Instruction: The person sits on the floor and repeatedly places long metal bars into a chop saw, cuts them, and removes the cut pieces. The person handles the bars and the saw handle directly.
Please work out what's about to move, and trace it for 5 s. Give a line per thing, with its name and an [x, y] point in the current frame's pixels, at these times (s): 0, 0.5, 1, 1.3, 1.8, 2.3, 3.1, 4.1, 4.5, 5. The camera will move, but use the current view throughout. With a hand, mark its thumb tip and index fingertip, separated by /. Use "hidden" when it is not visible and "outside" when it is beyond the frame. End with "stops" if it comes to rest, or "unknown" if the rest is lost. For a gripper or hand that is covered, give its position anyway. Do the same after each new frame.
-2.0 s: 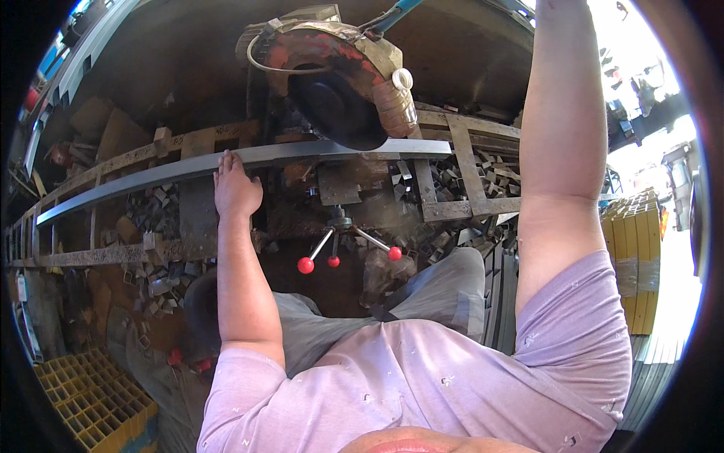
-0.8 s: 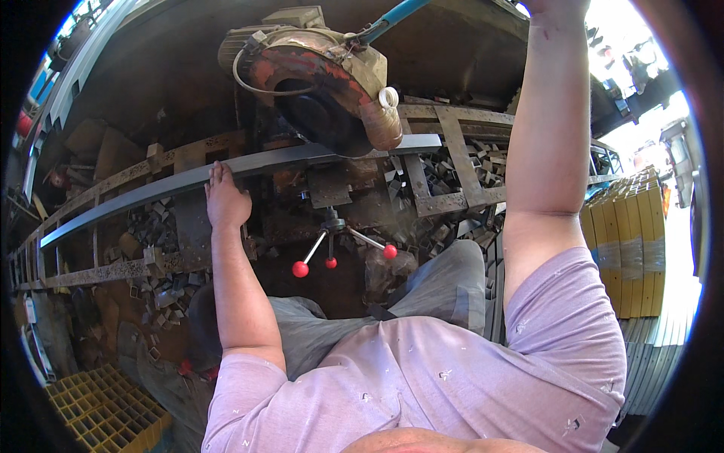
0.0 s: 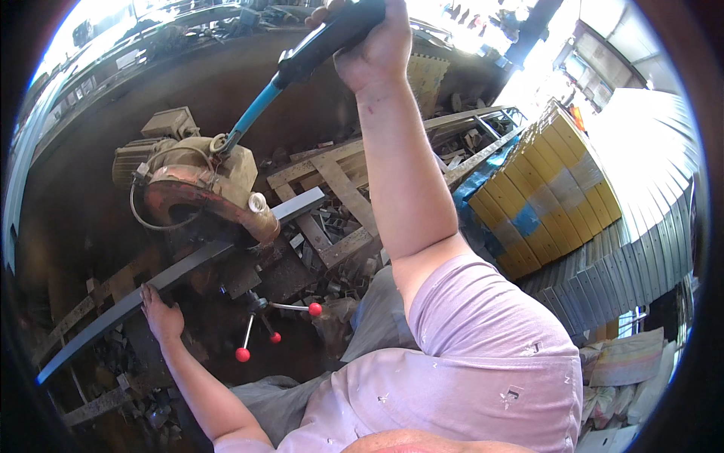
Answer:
chop saw head with blue handle: [198, 193] [204, 190] [199, 188] [200, 187] [197, 187] [192, 187] [186, 182] [161, 166] stops
right hand: outside [403, 3]/outside [410, 5]/[365, 1] [413, 6]/[368, 2] [416, 12]/[370, 7] [419, 17]/[380, 14] outside [214, 172]/[214, 161] [293, 308]/[304, 303] [274, 305]/[287, 304]

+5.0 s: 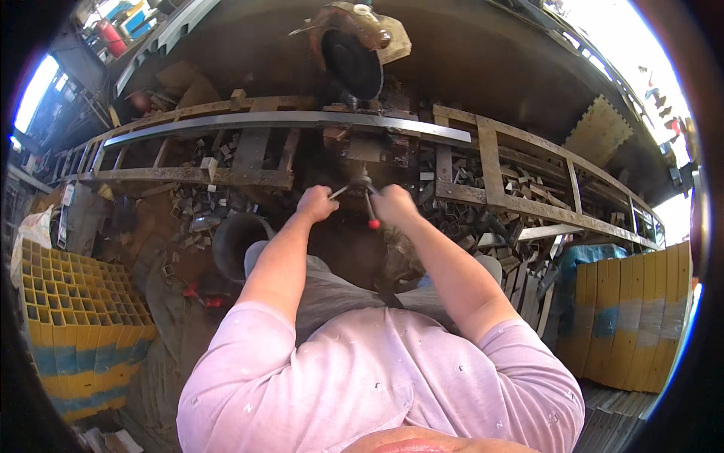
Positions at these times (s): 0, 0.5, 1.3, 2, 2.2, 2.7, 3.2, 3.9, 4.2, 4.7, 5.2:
long square metal tube: [249, 119] [249, 119] [249, 119] [249, 119] [249, 119] [249, 119] [249, 119] [256, 121] [257, 113] [235, 139] [222, 169]
short square metal tube piece: [428, 129] [421, 132] [543, 231] [479, 327] [485, 319] [480, 311] hidden hidden hidden hidden hidden
vise handwheel with three red knobs: [362, 183] [362, 194] [345, 181] [365, 180] [379, 186] [361, 176] [353, 183] [362, 186] stops
left hand: [342, 204]/[335, 199] [382, 220]/[379, 228] [368, 218]/[359, 223] [341, 231]/[331, 215] [331, 205]/[322, 187] [319, 190]/[305, 184] [323, 206]/[308, 203] [282, 122]/[282, 123] [282, 113]/[280, 115] [249, 132]/[256, 132] [208, 162]/[230, 152]
right hand: [377, 195]/[386, 205] [432, 149]/[441, 133] [540, 270]/[549, 261] [465, 345]/[472, 349] [471, 337]/[475, 340] [461, 332]/[464, 332] [460, 323]/[460, 324] [490, 305]/[490, 309] [513, 273]/[512, 278] [394, 189]/[404, 141] [449, 230]/[456, 201]

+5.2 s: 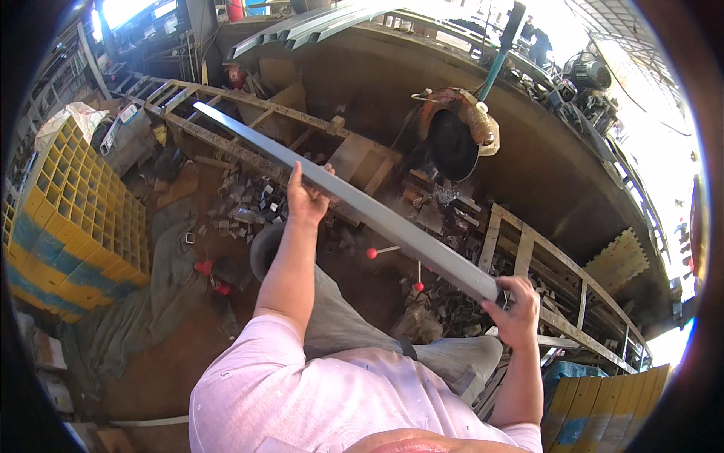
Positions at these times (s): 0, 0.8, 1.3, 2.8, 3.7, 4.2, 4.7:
long square metal tube: [326, 181] [449, 171] [462, 177] [304, 34] hidden hidden hidden
second long square metal tube: [153, 422] [153, 422] [153, 422] [153, 422] [153, 422] [228, 385] [216, 370]
left hand: [299, 167]/[322, 168] [487, 226]/[489, 215] [456, 168]/[461, 168] [277, 67]/[272, 79] [262, 374]/[258, 385] [292, 387]/[295, 392] [263, 376]/[266, 379]
right hand: [484, 304]/[497, 283] [558, 414]/[577, 397] [514, 418]/[541, 404] [462, 312]/[452, 309] [446, 316]/[441, 315] [444, 316]/[446, 318] [435, 310]/[439, 312]

